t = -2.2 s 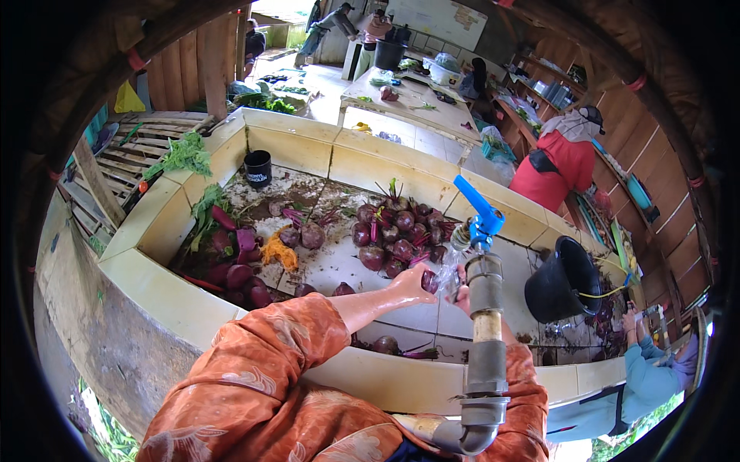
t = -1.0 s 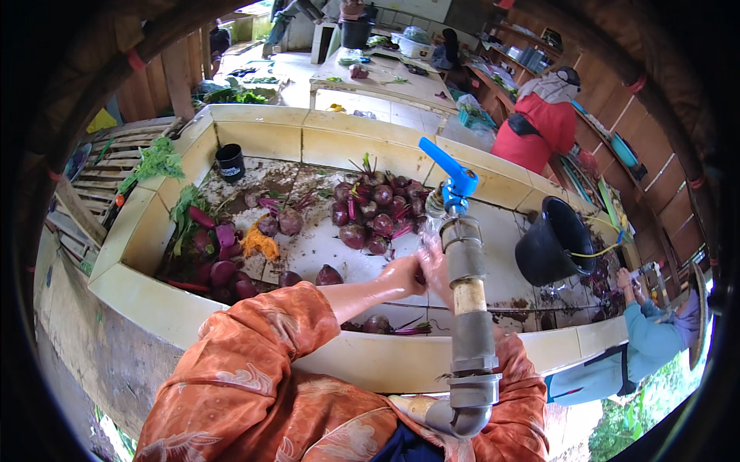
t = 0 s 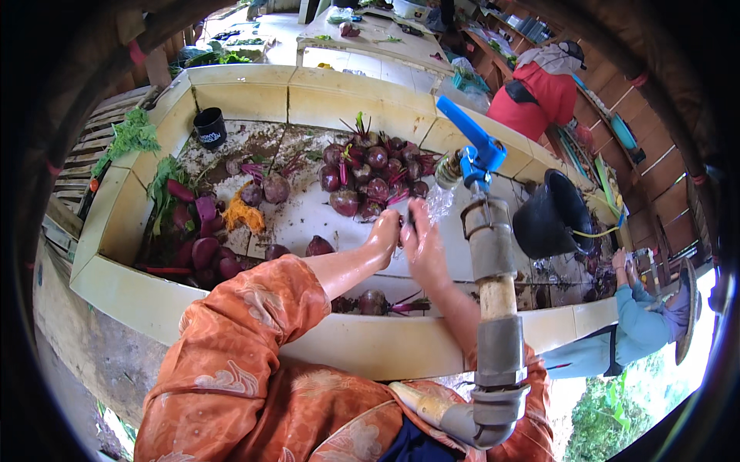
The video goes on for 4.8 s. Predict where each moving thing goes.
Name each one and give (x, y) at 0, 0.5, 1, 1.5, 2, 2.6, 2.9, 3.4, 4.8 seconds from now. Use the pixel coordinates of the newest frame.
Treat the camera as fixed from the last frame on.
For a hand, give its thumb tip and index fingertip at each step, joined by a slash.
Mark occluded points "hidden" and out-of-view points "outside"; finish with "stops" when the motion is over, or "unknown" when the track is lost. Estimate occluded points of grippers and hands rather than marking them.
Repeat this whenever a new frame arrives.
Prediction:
small dark red beetroot: (401, 231) (402, 234) (510, 199) hidden hidden hidden hidden hidden hidden
beetroot with long magenta stalks: (371, 304) (371, 304) (371, 304) (374, 303) (402, 234) (418, 249) (419, 238) (432, 233) (435, 231)
small dark scrubbing brush: (412, 218) (411, 249) (411, 249) (411, 249) (423, 240) (438, 229) (446, 223) hidden (456, 215)
left hand: (403, 214)/(412, 224) (396, 204)/(409, 222) (421, 238)/(423, 228) (375, 323)/(379, 303) (407, 221)/(407, 226) (416, 217)/(413, 230) (415, 222)/(413, 229) (418, 230)/(421, 216) (423, 233)/(420, 237)
right hand: (411, 230)/(422, 207) (423, 228)/(415, 217) (500, 188)/(498, 185) (464, 211)/(458, 205) (440, 218)/(434, 208) (414, 227)/(403, 225) (420, 227)/(435, 206) (439, 222)/(455, 198) (433, 226)/(458, 196)

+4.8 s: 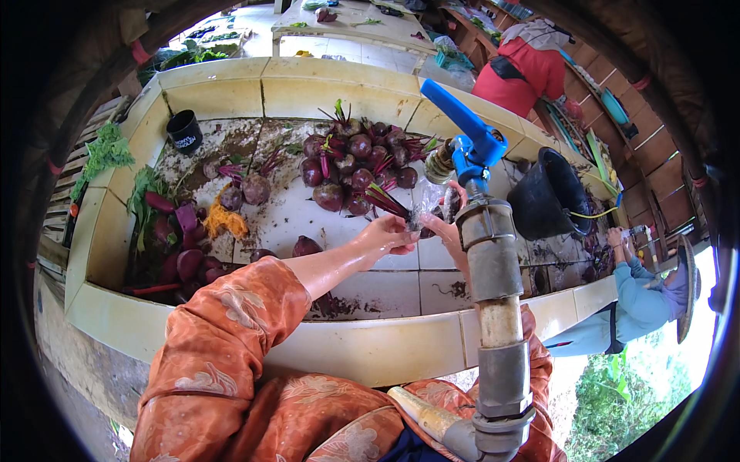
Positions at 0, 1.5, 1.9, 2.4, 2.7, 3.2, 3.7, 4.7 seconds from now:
beetroot with long magenta stalks: (427, 224) (420, 235) (401, 234) (388, 235) (408, 222) (399, 245) (406, 231) (395, 239)
small dark scrubbing brush: (447, 203) (449, 208) hidden hidden hidden hidden hidden (410, 219)
left hand: (414, 225)/(411, 228) (399, 218)/(403, 218) (399, 202)/(412, 224) (390, 211)/(395, 222) (398, 203)/(397, 223) (394, 220)/(404, 235) (401, 208)/(415, 217) (394, 218)/(398, 224)
right hand: (424, 218)/(449, 183) (432, 217)/(432, 195) (404, 223)/(412, 196) (405, 223)/(406, 209) (425, 203)/(421, 194) (409, 220)/(404, 209) (442, 202)/(429, 199) (406, 230)/(411, 208)

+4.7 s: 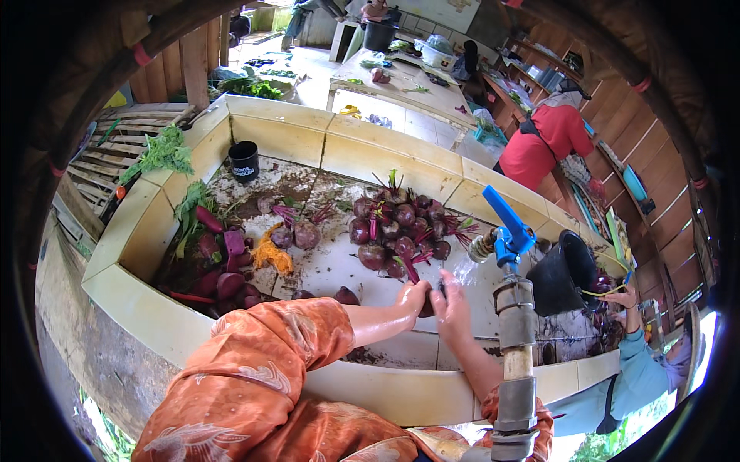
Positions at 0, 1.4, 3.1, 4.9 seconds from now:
beetroot with long magenta stalks: (424, 303) (423, 302) (395, 279) (405, 284)
small dark scrubbing brush: (442, 286) hidden hidden (418, 285)
left hand: (426, 284)/(428, 290) (423, 279)/(427, 290) (390, 267)/(393, 260) (424, 263)/(429, 277)
right hand: (436, 296)/(443, 277) (433, 284)/(435, 271) (421, 271)/(423, 266) (425, 272)/(434, 254)

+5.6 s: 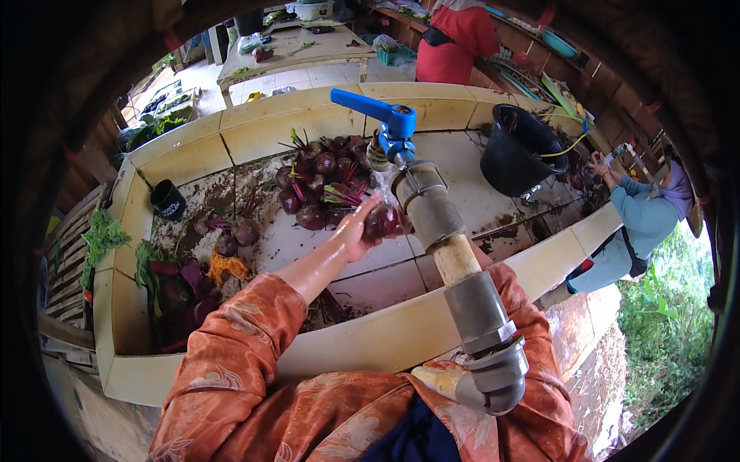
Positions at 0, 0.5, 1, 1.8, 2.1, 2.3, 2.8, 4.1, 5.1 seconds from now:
beetroot with long magenta stalks: (382, 221) (386, 230) (368, 224) (392, 218) (399, 222) (382, 224) (382, 237) (515, 114) hidden
small dark scrubbing brush: hidden hidden hidden (409, 231) (420, 212) (406, 242) hidden (364, 233) (364, 233)
left hand: (378, 200)/(387, 204) (372, 208)/(379, 211) (368, 208)/(370, 209) (372, 200)/(377, 200) (378, 202)/(382, 201) (373, 210)/(377, 211) (372, 219)/(378, 219) (342, 254)/(343, 240) unknown
right hand: (400, 187)/(387, 193) (379, 208)/(381, 197) (381, 207)/(383, 193) (403, 207)/(387, 211) (408, 202)/(391, 201) (409, 205)/(398, 205) (381, 207)/(381, 195) (504, 115)/(510, 107) (301, 259)/(297, 232)

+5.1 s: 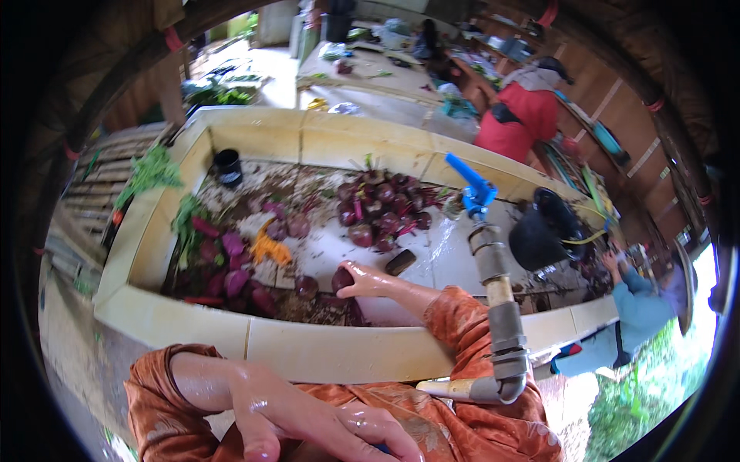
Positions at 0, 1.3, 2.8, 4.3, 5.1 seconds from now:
round dark purple beetroot with stalks: (343, 280) (409, 262) (429, 260) (419, 253) (420, 259)
small dark scrubbing brush: (400, 262) hidden hidden (435, 250) hidden
left hand: (210, 458)/outside (419, 251)/(415, 246) (433, 232)/(428, 232) (427, 232)/(433, 241) (424, 229)/(430, 241)
right hand: (340, 267)/(343, 243) (423, 254)/(426, 251) (429, 243)/(431, 238) (433, 242)/(439, 230) (440, 232)/(451, 225)

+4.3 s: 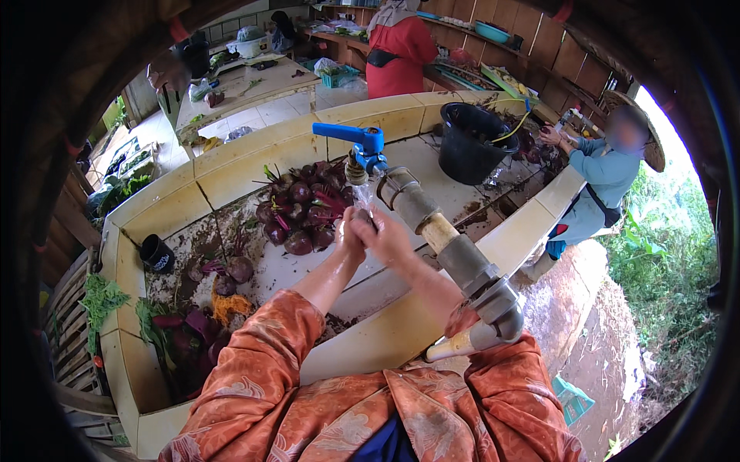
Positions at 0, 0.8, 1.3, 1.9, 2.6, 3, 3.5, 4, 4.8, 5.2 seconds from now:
round dark purple beetroot with stalks: (357, 230) (360, 234) (361, 232) (364, 225) (368, 231) (367, 224) (373, 228) (377, 230) (354, 217) (349, 227)
small dark scrubbing brush: (369, 219) hidden hidden (369, 215) (395, 236) (381, 241) (393, 242) hidden hidden (361, 235)
left hand: (356, 206)/(367, 211) (352, 204)/(365, 212) (353, 203)/(363, 206) (359, 201)/(372, 204) (356, 210)/(370, 212) (354, 205)/(362, 204) (360, 210)/(366, 209) (363, 210)/(372, 216) (344, 204)/(352, 202) (340, 216)/(342, 212)
right hand: (362, 213)/(364, 198) (366, 199)/(374, 186) (369, 200)/(374, 194) (368, 203)/(368, 187) (387, 195)/(380, 197) (374, 201)/(372, 209) (383, 201)/(378, 200) (369, 207)/(377, 190) (364, 203)/(364, 197) (363, 215)/(361, 216)

